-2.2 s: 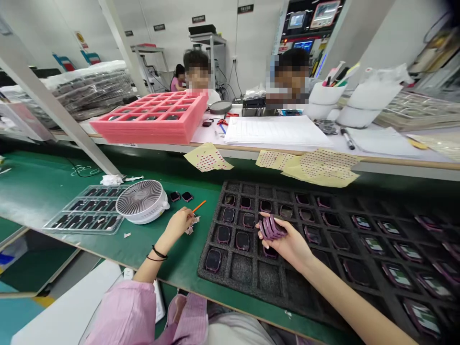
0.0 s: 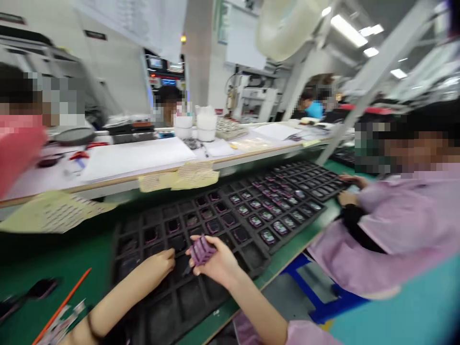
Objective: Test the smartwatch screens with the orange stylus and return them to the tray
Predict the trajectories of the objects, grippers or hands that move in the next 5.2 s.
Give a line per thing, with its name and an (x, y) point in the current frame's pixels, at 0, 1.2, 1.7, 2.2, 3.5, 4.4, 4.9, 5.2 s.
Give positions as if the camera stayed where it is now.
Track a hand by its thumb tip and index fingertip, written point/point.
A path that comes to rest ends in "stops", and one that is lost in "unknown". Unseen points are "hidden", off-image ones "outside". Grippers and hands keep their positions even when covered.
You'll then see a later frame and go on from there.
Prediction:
stack of purple smartwatch cases: (203, 250) (190, 277) (182, 295) (159, 341) (177, 293) (180, 277) (183, 276) (178, 285)
left hand: (172, 262)/(172, 275) (168, 305)/(182, 302) (163, 319)/(166, 317) outside/(137, 341) (80, 314)/(79, 322) (117, 282)/(119, 284) (137, 269)/(139, 268) (152, 296)/(161, 290)
right hand: (206, 237)/(194, 240) (189, 260)/(176, 277) (181, 281)/(163, 296) (154, 335)/(141, 318) (178, 280)/(167, 260) (180, 268)/(177, 249) (184, 261)/(171, 255) (178, 267)/(162, 278)

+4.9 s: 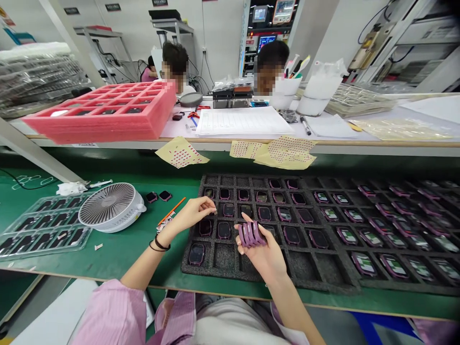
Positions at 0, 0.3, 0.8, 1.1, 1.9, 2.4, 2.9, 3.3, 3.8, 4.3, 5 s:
stack of purple smartwatch cases: (251, 235) (248, 239) (244, 250) (240, 253) (228, 257) (239, 243) (241, 243) (237, 254) (229, 272) (231, 256) (235, 253)
left hand: (216, 210)/(216, 210) (234, 235)/(239, 235) (236, 246)/(244, 251) (236, 252)/(241, 254) (172, 221)/(171, 221) (181, 215)/(182, 217) (224, 243)/(231, 243) (224, 255)/(230, 260) (225, 284)/(224, 261) (175, 222)/(173, 220) (221, 250)/(230, 248)
right hand: (256, 224)/(242, 213) (251, 226)/(237, 226) (246, 233)/(236, 242) (242, 238)/(230, 250) (229, 247)/(218, 230) (242, 231)/(228, 220) (242, 232)/(226, 219) (238, 241)/(225, 248) (227, 257)/(215, 274) (230, 242)/(218, 230) (236, 237)/(226, 246)

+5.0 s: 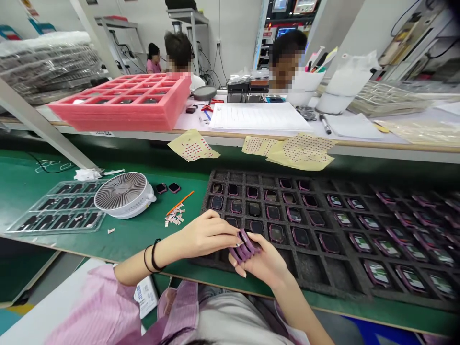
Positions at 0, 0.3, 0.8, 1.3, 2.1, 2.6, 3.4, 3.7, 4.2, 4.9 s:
stack of purple smartwatch cases: (243, 247) (244, 254) (241, 261) (266, 220) (264, 200) (266, 202) (283, 191) (278, 194) stops
left hand: (230, 244)/(240, 242) (235, 247)/(244, 244) (240, 253)/(239, 247) (260, 240)/(268, 209) (268, 209)/(270, 195) (273, 214)/(273, 198) (266, 191)/(258, 182) (261, 183)/(261, 180) (258, 183)/(260, 179) (260, 181)/(258, 177)
right hand: (245, 232)/(234, 240) (246, 236)/(232, 252) (242, 243)/(227, 264) (260, 216)/(263, 190) (270, 196)/(261, 187) (266, 204)/(262, 200) (279, 189)/(274, 184) (273, 193)/(269, 189) stops

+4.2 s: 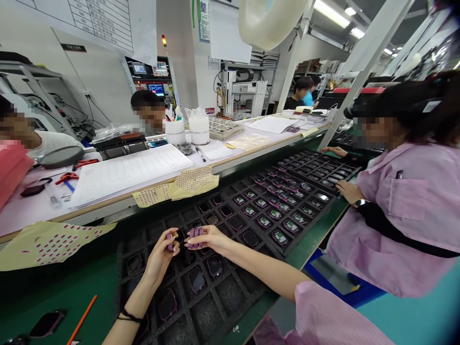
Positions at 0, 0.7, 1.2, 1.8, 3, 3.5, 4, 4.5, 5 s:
stack of purple smartwatch cases: (196, 238) (196, 236) (196, 236) (199, 236) (195, 241) (168, 236) (159, 242) (184, 218) hidden
purple smartwatch case: (170, 242) (170, 241) (170, 239) (167, 240) (168, 240) (138, 239) hidden hidden hidden
left hand: (175, 237)/(177, 230) (175, 234)/(176, 228) (176, 235)/(175, 227) (174, 234)/(173, 228) (175, 236)/(174, 229) (141, 242)/(143, 233) (150, 252)/(150, 229) (177, 230)/(174, 214) (160, 240)/(163, 227)
right hand: (190, 243)/(188, 236) (191, 243)/(188, 235) (190, 243)/(189, 237) (191, 243)/(190, 237) (188, 248)/(186, 241) (158, 241)/(161, 234) (149, 245)/(153, 241) (180, 207)/(177, 214) (177, 224)/(174, 216)

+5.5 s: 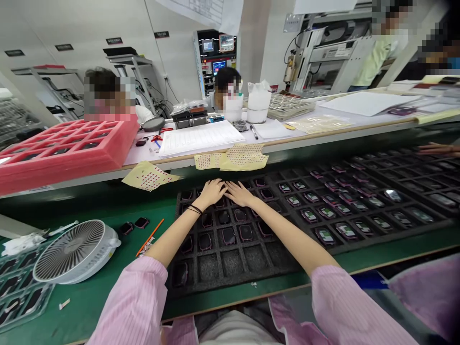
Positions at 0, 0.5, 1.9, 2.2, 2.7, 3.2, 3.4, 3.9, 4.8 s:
second stack of purple smartwatch cases: hidden (245, 182) (269, 184) (270, 187) (263, 179) (268, 188) (260, 184) (254, 193) (200, 226)
left hand: (226, 188)/(225, 184) (247, 187)/(249, 181) (271, 192)/(272, 184) (270, 195)/(272, 191) (265, 188)/(266, 181) (265, 192)/(272, 189) (260, 191)/(263, 185) (252, 194)/(254, 196) (203, 236)/(199, 210)
right hand: (225, 195)/(222, 186) (221, 228)/(213, 215) (222, 230)/(214, 221) (222, 228)/(215, 220) (221, 228)/(214, 220) (222, 225)/(216, 217) (222, 226)/(216, 219) (263, 184)/(249, 189) (196, 219)/(196, 213)

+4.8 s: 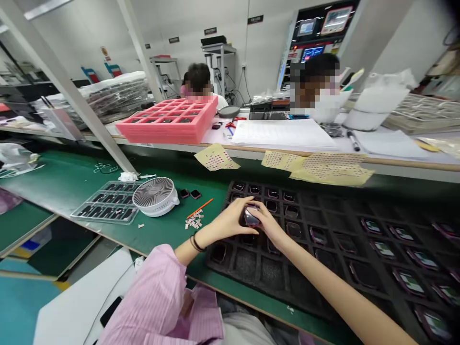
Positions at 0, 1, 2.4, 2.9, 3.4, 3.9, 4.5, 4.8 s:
second stack of purple smartwatch cases: (251, 217) (262, 215) (268, 215) (262, 219) (262, 218) (265, 216) (273, 214) (280, 212)
left hand: (252, 228)/(255, 202) (203, 213)/(201, 215) (257, 210)/(255, 209) (221, 209)/(217, 211) (196, 217)/(197, 218) (256, 211)/(252, 208) (267, 208)/(265, 208) (273, 230)/(269, 206)
right hand: (250, 209)/(249, 204) (265, 205)/(254, 203) (274, 205)/(261, 196) (265, 209)/(258, 196) (266, 208)/(258, 196) (269, 208)/(263, 196) (276, 207)/(274, 195) (284, 205)/(281, 193)

